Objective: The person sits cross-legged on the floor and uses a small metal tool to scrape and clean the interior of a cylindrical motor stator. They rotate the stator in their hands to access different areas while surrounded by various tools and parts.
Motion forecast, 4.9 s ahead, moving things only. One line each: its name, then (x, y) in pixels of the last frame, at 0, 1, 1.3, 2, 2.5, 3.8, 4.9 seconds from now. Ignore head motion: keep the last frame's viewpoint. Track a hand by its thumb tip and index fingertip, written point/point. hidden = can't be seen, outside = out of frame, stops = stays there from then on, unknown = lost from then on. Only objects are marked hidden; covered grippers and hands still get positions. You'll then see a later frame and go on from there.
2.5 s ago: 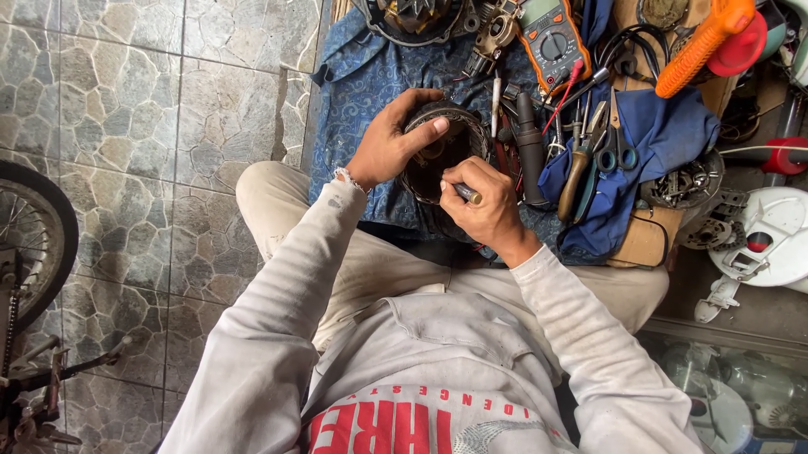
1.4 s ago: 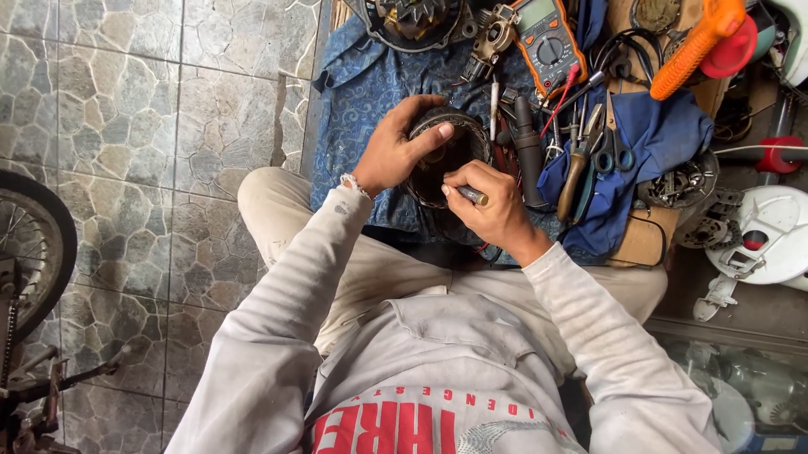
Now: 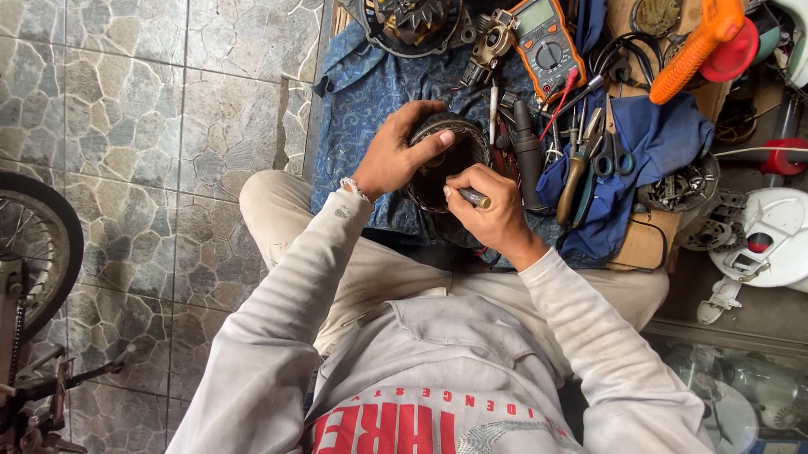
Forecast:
left hand: (449, 139)/(443, 107) (453, 140)/(444, 109) (453, 141)/(445, 108) (453, 141)/(444, 108) (453, 141)/(445, 110) (439, 152)/(424, 117) (451, 220)/(393, 130)
right hand: (450, 187)/(449, 186) (449, 187)/(451, 187) (449, 188)/(450, 188) (450, 187)/(453, 187) (451, 184)/(452, 184) (473, 190)/(469, 182) (481, 189)/(478, 180)

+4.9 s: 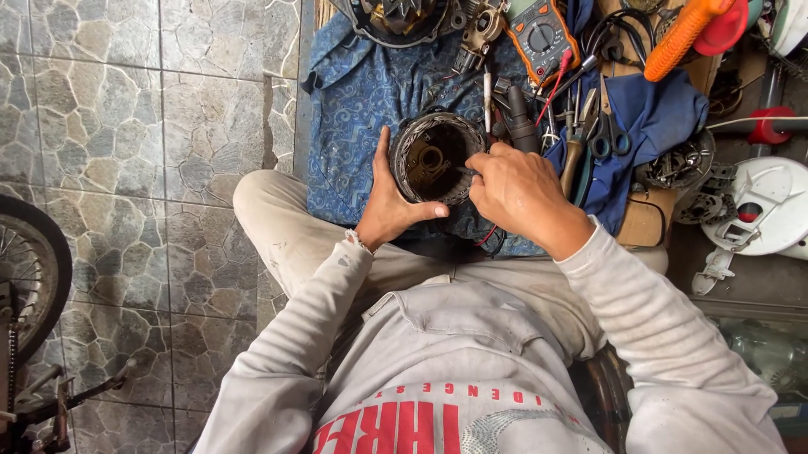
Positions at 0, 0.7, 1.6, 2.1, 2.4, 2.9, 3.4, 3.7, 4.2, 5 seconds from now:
right hand: (477, 178)/(473, 169) (469, 173)/(470, 176) (479, 171)/(474, 169) (472, 178)/(478, 182) (472, 176)/(482, 187) (473, 175)/(486, 187) (474, 172)/(482, 188) (472, 170)/(474, 182) (467, 173)/(474, 181) (472, 174)/(472, 174)

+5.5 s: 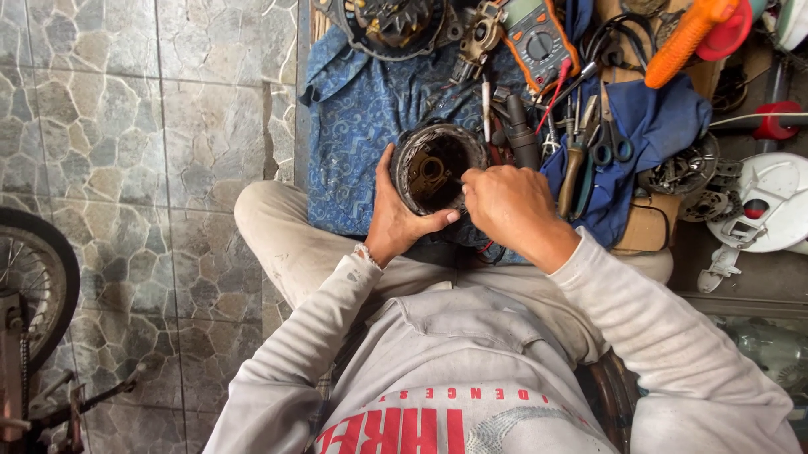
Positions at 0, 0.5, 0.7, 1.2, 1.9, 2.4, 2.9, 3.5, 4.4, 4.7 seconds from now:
right hand: (470, 186)/(475, 194) (475, 180)/(478, 189) (472, 178)/(475, 190) (468, 179)/(471, 192) (474, 177)/(472, 181) (473, 177)/(477, 186) (471, 178)/(469, 188) (476, 175)/(475, 187) (470, 185)/(474, 192) (480, 183)/(475, 178)

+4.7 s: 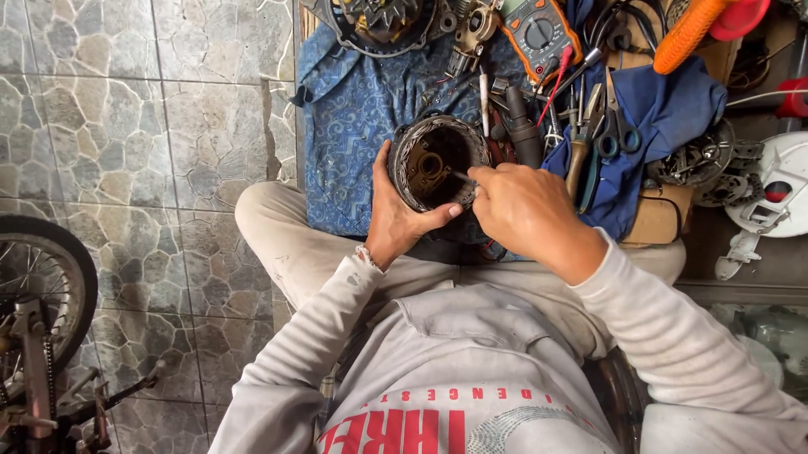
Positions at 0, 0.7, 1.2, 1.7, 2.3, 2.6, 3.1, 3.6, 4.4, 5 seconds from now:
left hand: (461, 212)/(387, 138) (459, 213)/(387, 139) (460, 213)/(387, 139) (460, 214)/(388, 140) (461, 211)/(388, 139) (460, 206)/(386, 138) (459, 205)/(386, 138) (457, 202)/(385, 136) (460, 202)/(386, 136) (431, 160)/(394, 138)
right hand: (480, 187)/(475, 181) (472, 192)/(469, 180) (469, 195)/(468, 190) (473, 192)/(471, 184) (471, 192)/(469, 184) (471, 192)/(467, 184) (465, 190)/(469, 194) (464, 192)/(464, 185) (480, 186)/(472, 172) (484, 183)/(472, 168)

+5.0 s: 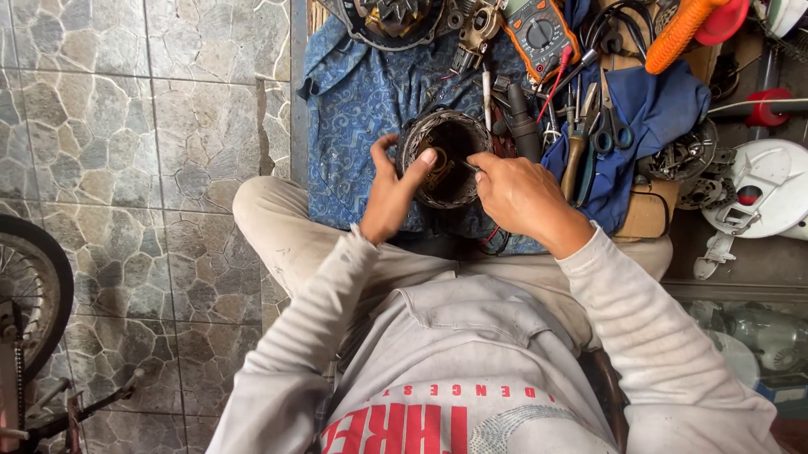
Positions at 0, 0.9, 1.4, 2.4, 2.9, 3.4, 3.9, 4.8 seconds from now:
cylindrical motor stator housing: (444, 159) (449, 149) (430, 148) (442, 174) (447, 161) (438, 166) (413, 163) (440, 163)
small metal screwdriver: (471, 165) (471, 177) (478, 172) (470, 186) (476, 179) (480, 181) (473, 133) (482, 172)
left hand: (438, 150)/(397, 132) (458, 150)/(416, 109) (427, 170)/(364, 122) (460, 197)/(383, 148) (436, 153)/(399, 155) (437, 180)/(389, 161) (399, 177)/(362, 161) (429, 169)/(392, 164)
right hand: (485, 176)/(473, 162) (476, 182)/(464, 171) (486, 180)/(470, 162) (481, 192)/(471, 179) (479, 187)/(469, 170) (484, 190)/(470, 169) (471, 153)/(484, 147) (491, 181)/(476, 164)

